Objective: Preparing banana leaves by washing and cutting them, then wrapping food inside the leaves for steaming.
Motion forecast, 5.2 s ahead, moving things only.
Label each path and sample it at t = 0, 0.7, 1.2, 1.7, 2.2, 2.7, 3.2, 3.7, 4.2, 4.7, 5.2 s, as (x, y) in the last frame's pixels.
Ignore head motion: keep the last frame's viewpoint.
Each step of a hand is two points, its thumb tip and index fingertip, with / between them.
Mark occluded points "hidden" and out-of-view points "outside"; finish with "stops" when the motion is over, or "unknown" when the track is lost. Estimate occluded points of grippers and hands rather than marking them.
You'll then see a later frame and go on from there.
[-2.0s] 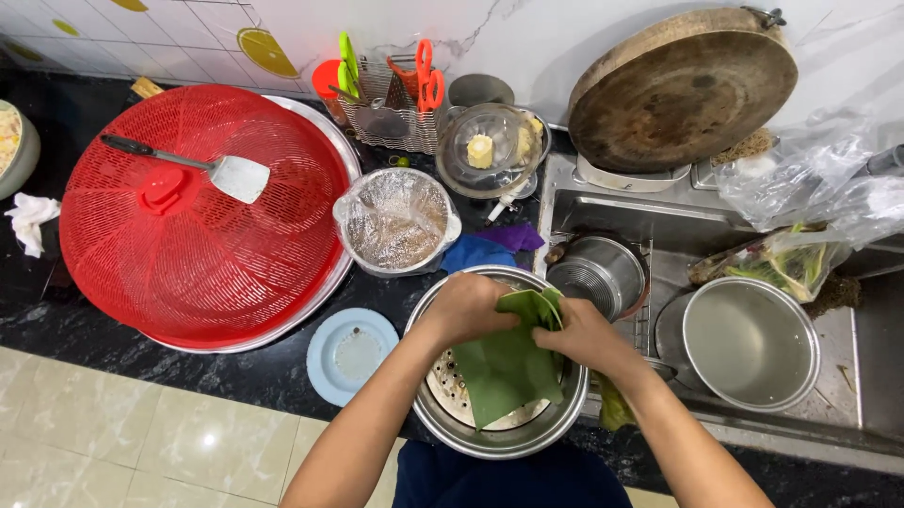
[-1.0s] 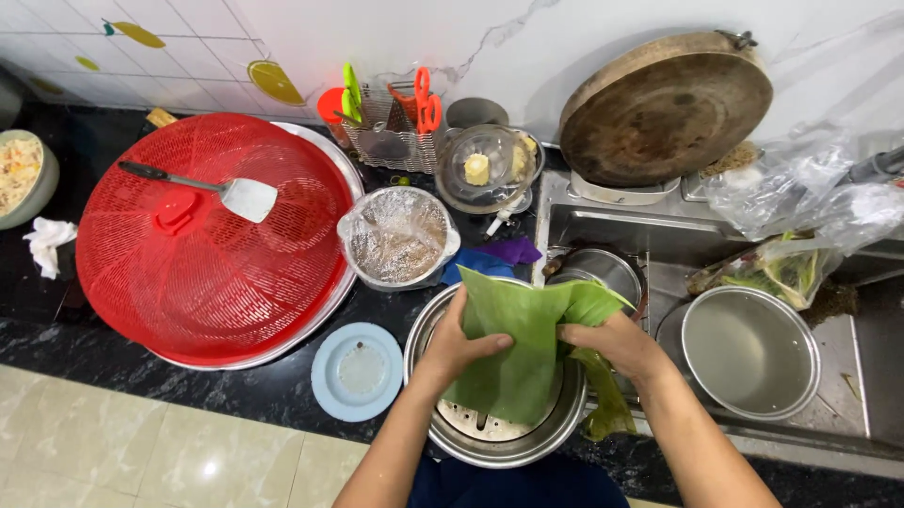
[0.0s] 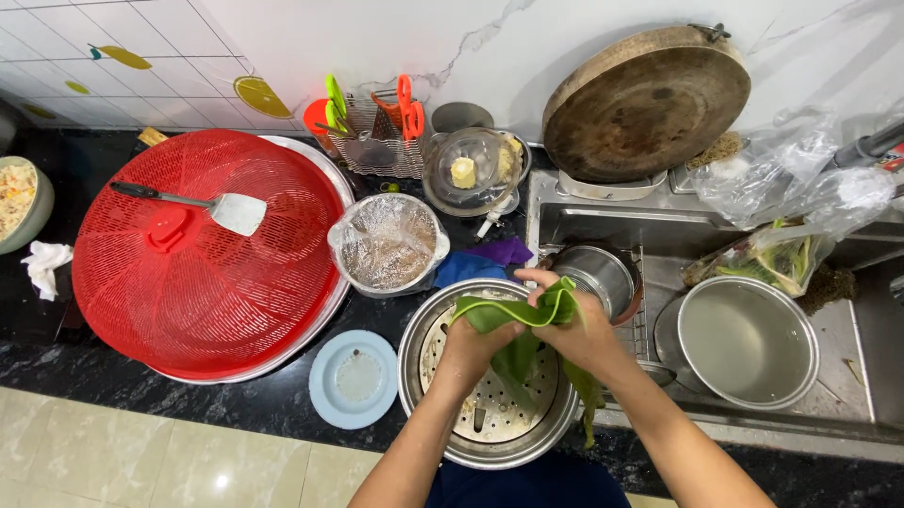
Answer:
large green banana leaf: (517, 332) (516, 330) (520, 329) (519, 323) (522, 319) (524, 312) (524, 305) (523, 299) (525, 289) (530, 290) (537, 284)
small olive-green banana leaf piece: (585, 391) (587, 386) (592, 386) (596, 379) (593, 379) (587, 372) (586, 370) (585, 370) (595, 374) (592, 371) (592, 359)
left hand: (520, 329)/(521, 315) (516, 318)/(513, 297) (517, 317)/(515, 301) (518, 319)/(524, 312) (516, 316)/(519, 299) (517, 312)/(516, 294) (517, 309)/(515, 295) (514, 308)/(515, 293) (525, 314)/(524, 300) (521, 306)/(523, 295) (525, 295)/(521, 280)
right hand: (535, 326)/(521, 273) (532, 320)/(519, 288) (527, 319)/(517, 296) (531, 311)/(536, 305) (533, 313)/(531, 302) (534, 317)/(527, 304) (537, 316)/(531, 302) (540, 310)/(532, 296) (540, 300)/(541, 292) (537, 307)/(538, 299) (541, 304)/(536, 292)

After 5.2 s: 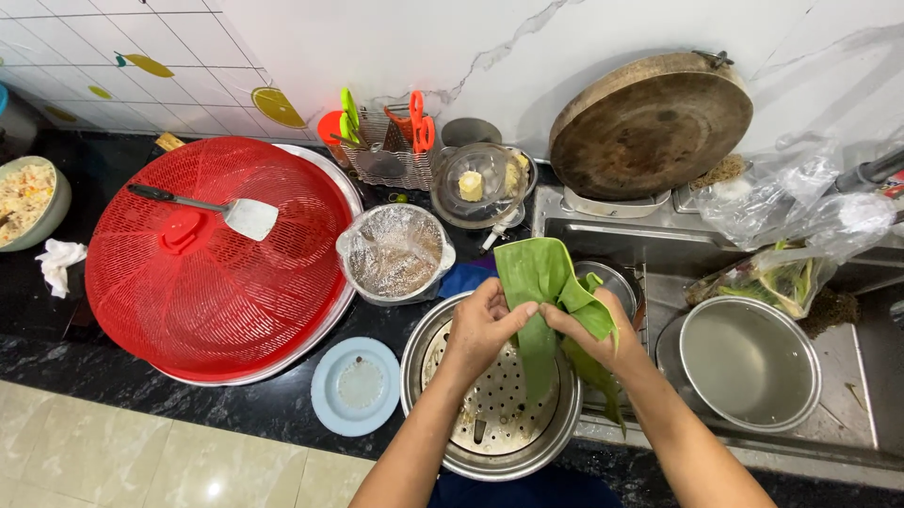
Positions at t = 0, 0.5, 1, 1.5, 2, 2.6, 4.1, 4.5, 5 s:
large green banana leaf: (542, 296) (544, 291) (561, 285) (546, 288) (564, 275) (499, 299) (506, 373) (501, 392) (495, 393)
left hand: (530, 306)/(526, 291) (524, 304)/(516, 301) (533, 310)/(529, 294) (535, 308)/(535, 297) (515, 311)/(514, 307) (445, 285)/(449, 270) (497, 406)/(498, 352) (504, 355)/(506, 326) (490, 346)/(504, 320)
right hand: (545, 316)/(540, 304) (547, 314)/(540, 295) (558, 294)/(559, 273) (550, 302)/(555, 300) (570, 285)/(569, 277) (568, 337)/(557, 287) (541, 332)/(546, 293) (525, 343)/(518, 329) (537, 365)/(535, 351)

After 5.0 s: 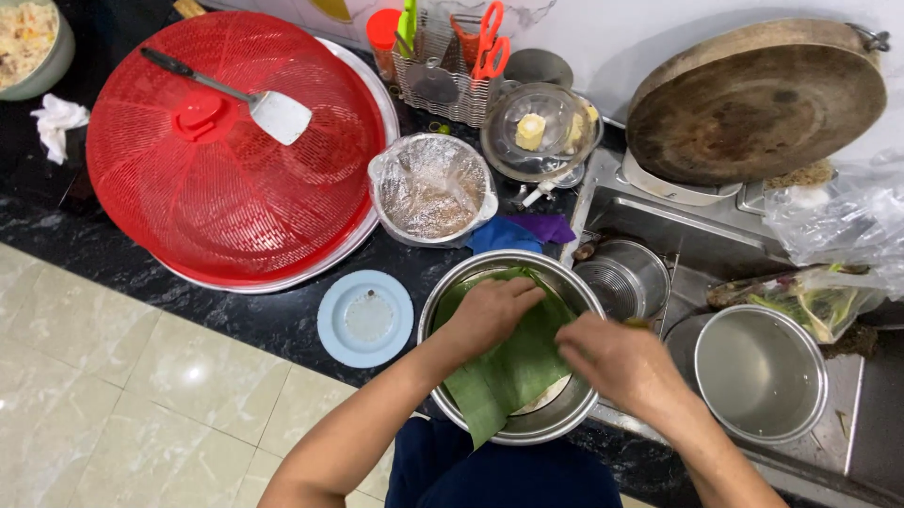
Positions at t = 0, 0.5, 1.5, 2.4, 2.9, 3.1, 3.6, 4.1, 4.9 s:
large green banana leaf: (508, 358) (512, 357) (496, 332) (517, 363) stops
small olive-green banana leaf piece: (639, 354) (642, 352) (593, 345) (577, 292) (614, 280) (615, 281) (621, 284) (619, 279) (623, 269)
left hand: (516, 312)/(538, 288) (510, 324)/(532, 303) (545, 389)/(544, 326) (553, 277)/(567, 288) (578, 272)/(596, 253) (615, 289)/(620, 266) (627, 302)/(635, 297) (628, 294)/(626, 282) (624, 297)/(627, 262)
right hand: (570, 345)/(570, 329) (570, 332)/(561, 308) (569, 291)/(540, 272) (599, 294)/(585, 283) (657, 287)/(647, 267) (652, 293)/(646, 266) (664, 284)/(664, 273) (637, 285)/(651, 282) (642, 277)/(652, 268)

